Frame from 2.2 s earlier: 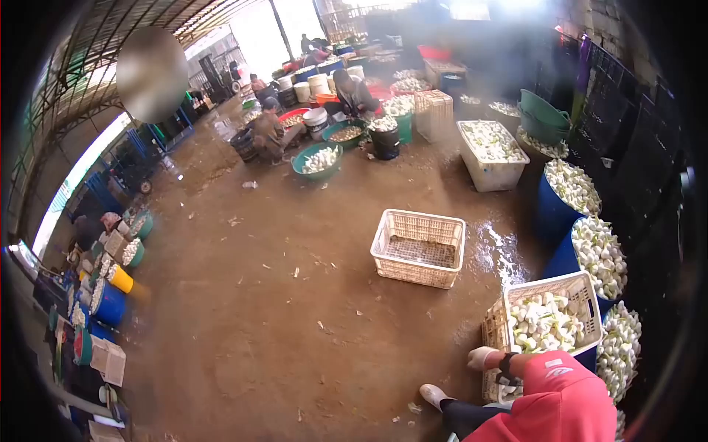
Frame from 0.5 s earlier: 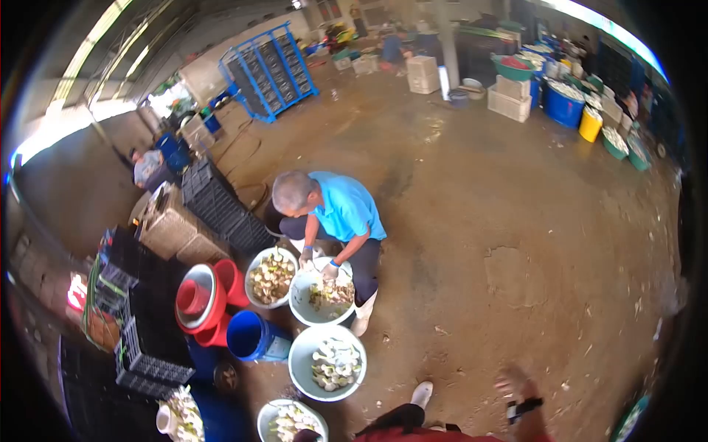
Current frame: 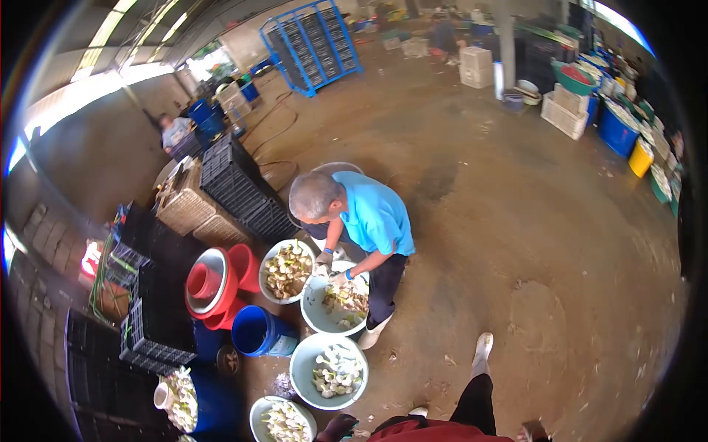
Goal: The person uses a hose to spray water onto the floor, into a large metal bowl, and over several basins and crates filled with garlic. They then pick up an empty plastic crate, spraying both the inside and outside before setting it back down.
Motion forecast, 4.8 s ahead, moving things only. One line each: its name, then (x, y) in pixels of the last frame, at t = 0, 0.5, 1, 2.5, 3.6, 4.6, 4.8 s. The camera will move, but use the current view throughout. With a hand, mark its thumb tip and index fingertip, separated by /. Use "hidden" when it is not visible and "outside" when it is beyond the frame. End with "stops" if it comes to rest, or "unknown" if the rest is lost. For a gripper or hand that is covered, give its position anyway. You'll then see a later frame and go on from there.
left hand: (355, 421)/(356, 420) (434, 320)/(430, 325) (429, 218)/(428, 224) (342, 115)/(342, 117) (266, 114)/(267, 115) (227, 126)/(227, 128) (223, 122)/(223, 124)
right hand: (521, 424)/(518, 429) (547, 264)/(546, 261) (521, 197)/(521, 198) (396, 90)/(398, 91) (286, 98)/(289, 99) (250, 113)/(252, 114) (227, 120)/(228, 120)

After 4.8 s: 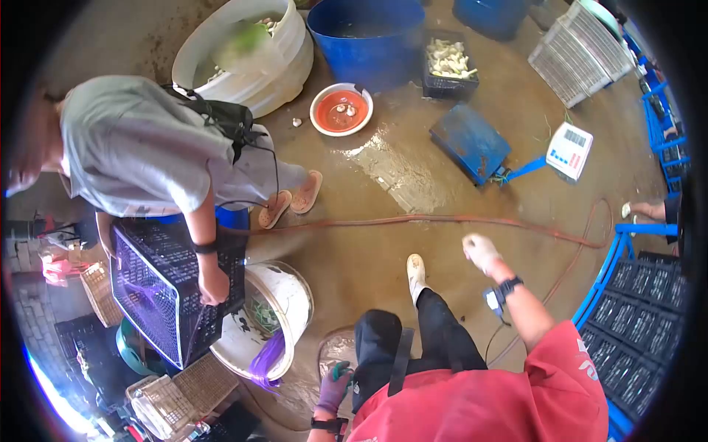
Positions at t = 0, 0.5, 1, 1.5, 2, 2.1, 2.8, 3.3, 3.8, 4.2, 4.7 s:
reddish-brown rubber hose: (454, 219) (454, 219) (388, 231) (365, 264) (392, 269) (403, 267) (331, 270) (338, 281) (385, 298) (450, 330) (448, 339)
left hand: (349, 372)/(348, 364) (315, 283)/(314, 278) (348, 286)/(347, 285) (322, 258)/(321, 259) (318, 249)/(320, 249) (319, 247)/(322, 248) (347, 286)/(348, 282) (265, 324)/(273, 311) (268, 297)/(272, 295) (345, 358)/(345, 350) (479, 409)/(477, 397)
right hand: (465, 247)/(466, 251) (402, 193)/(403, 196) (374, 221)/(374, 216) (385, 236)/(384, 234) (441, 251)/(438, 246) (452, 255)/(446, 250) (269, 272)/(279, 278) (329, 340)/(330, 327) (442, 366)/(441, 349) (516, 350)/(504, 343) (360, 406)/(365, 394)

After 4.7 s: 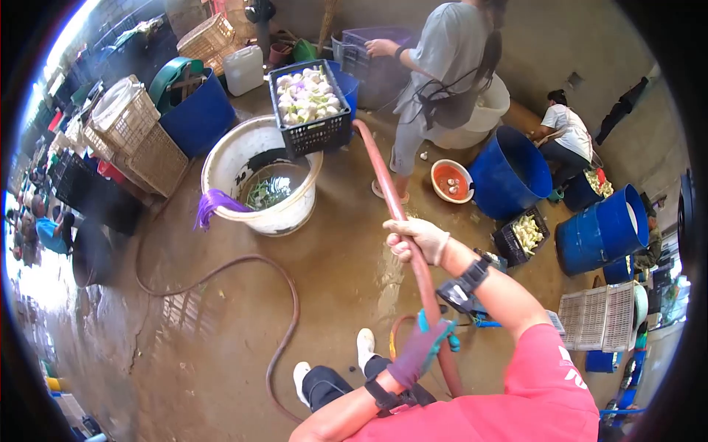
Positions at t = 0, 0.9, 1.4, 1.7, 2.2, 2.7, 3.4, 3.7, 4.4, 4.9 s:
reddish-brown rubber hose: (427, 293) (195, 435) (115, 410) (87, 380) (65, 351) (51, 339) (51, 326) (50, 325) (50, 319) (43, 323)
left hand: (449, 320)/(444, 320) (151, 411)/(158, 412) (87, 388)/(90, 391) (67, 369)/(70, 371) (55, 351)/(57, 354) (45, 335)/(47, 337) (53, 321)/(54, 323) (54, 302)/(55, 304) (52, 294)/(53, 297) (45, 309)/(46, 312)
right hand: (392, 223)/(395, 227) outside (144, 423)/(144, 414) (109, 383)/(110, 378) (73, 348)/(75, 346) (54, 339)/(57, 338) (48, 320)/(50, 320) (50, 335)/(52, 336) (49, 338)/(51, 339) (40, 330)/(42, 330)

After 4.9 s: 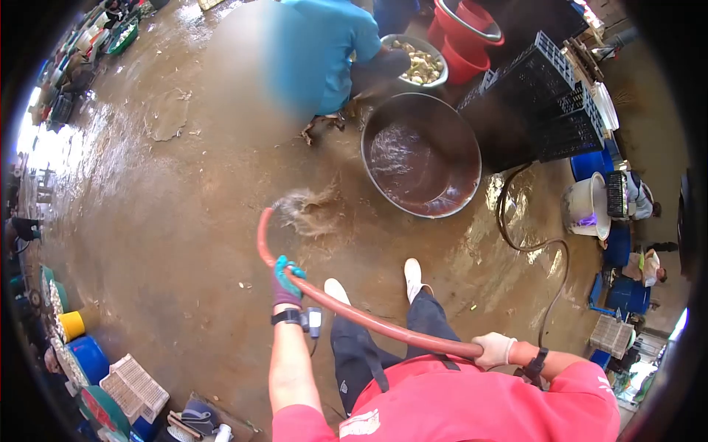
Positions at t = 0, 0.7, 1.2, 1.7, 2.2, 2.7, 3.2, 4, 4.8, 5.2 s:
reddish-brown rubber hose: (385, 328) (258, 257) (168, 202) (114, 189) (114, 178) (105, 182) (110, 182) (158, 161) (188, 97) (190, 55)
left hand: (284, 257)/(287, 265) (194, 218)/(198, 227) (125, 177)/(127, 181) (101, 169)/(103, 172) (102, 154)/(104, 157) (95, 173)/(96, 176) (109, 160)/(110, 162) (171, 134)/(171, 135) (211, 76)/(211, 78) (212, 39)/(211, 40)
right hand: (476, 362)/(476, 355) (314, 294)/(316, 275) (227, 231)/(236, 224) (139, 211)/(154, 209) (147, 197)/(161, 195) (138, 170)/(147, 169) (123, 187)/(137, 189) (156, 183)/(170, 194) (171, 115)/(179, 128) (178, 71)/(184, 79)

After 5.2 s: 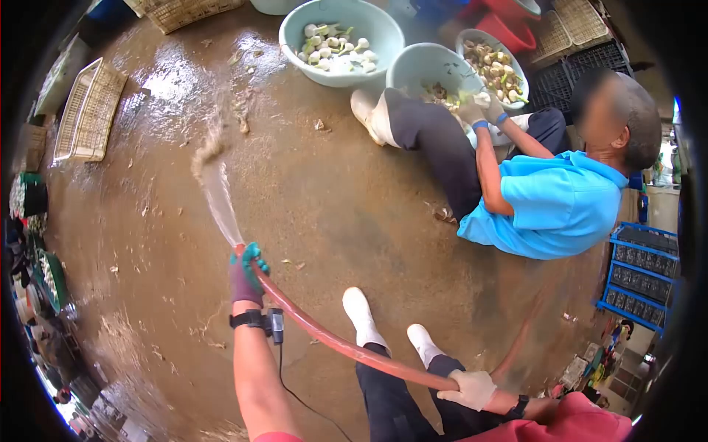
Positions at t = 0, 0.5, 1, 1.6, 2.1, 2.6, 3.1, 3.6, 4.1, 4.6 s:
reddish-brown rubber hose: (348, 349) (392, 302) (345, 230) (126, 151) (104, 97) (102, 41) (106, 9) hidden outside (137, 0)
left hand: (256, 246)/(255, 250) (315, 199)/(310, 199) (270, 115)/(264, 117) (142, 60)/(142, 62) (130, 24)/(128, 27) (116, 4)/(116, 6) unknown
right hand: (441, 396)/(454, 383) (474, 360)/(483, 352) (451, 323)/(460, 317) (163, 268)/(198, 274) (124, 207)/(160, 212) (114, 73)/(141, 81) (121, 39)/(144, 43) (127, 26)/(152, 30) (121, 39)/(145, 47) (119, 57)/(144, 67)

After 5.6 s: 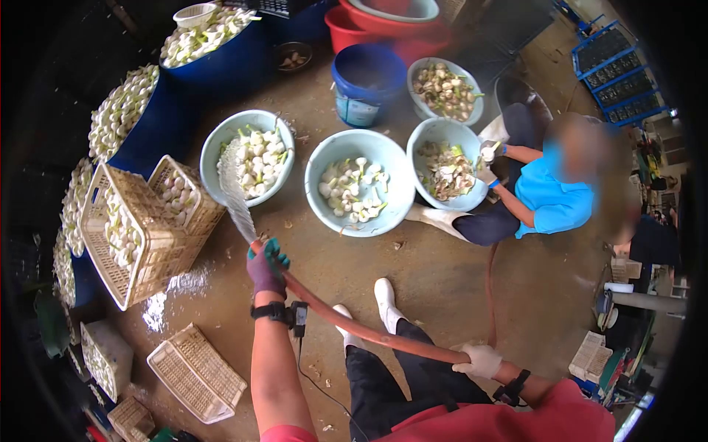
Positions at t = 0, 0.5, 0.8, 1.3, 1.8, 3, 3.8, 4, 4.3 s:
reddish-brown rubber hose: (365, 333) (378, 365) (365, 374) (399, 360) (423, 355) (431, 389) (448, 401) (460, 403) (446, 412)
left hand: (271, 242)/(267, 243) (272, 324)/(272, 325) (257, 350)/(257, 351) (299, 310)/(295, 311) (338, 299)/(333, 298) (351, 369)/(351, 369) (377, 401)/(379, 400) (391, 403)/(396, 400) (381, 414)/(383, 411)
right hand: (454, 368)/(465, 356) (468, 372)/(476, 358) (452, 370)/(459, 356) (486, 373)/(496, 359) (503, 374)/(511, 363) (510, 384)/(518, 370) (518, 383)/(523, 368) (525, 385)/(531, 372) (505, 400)/(511, 384)

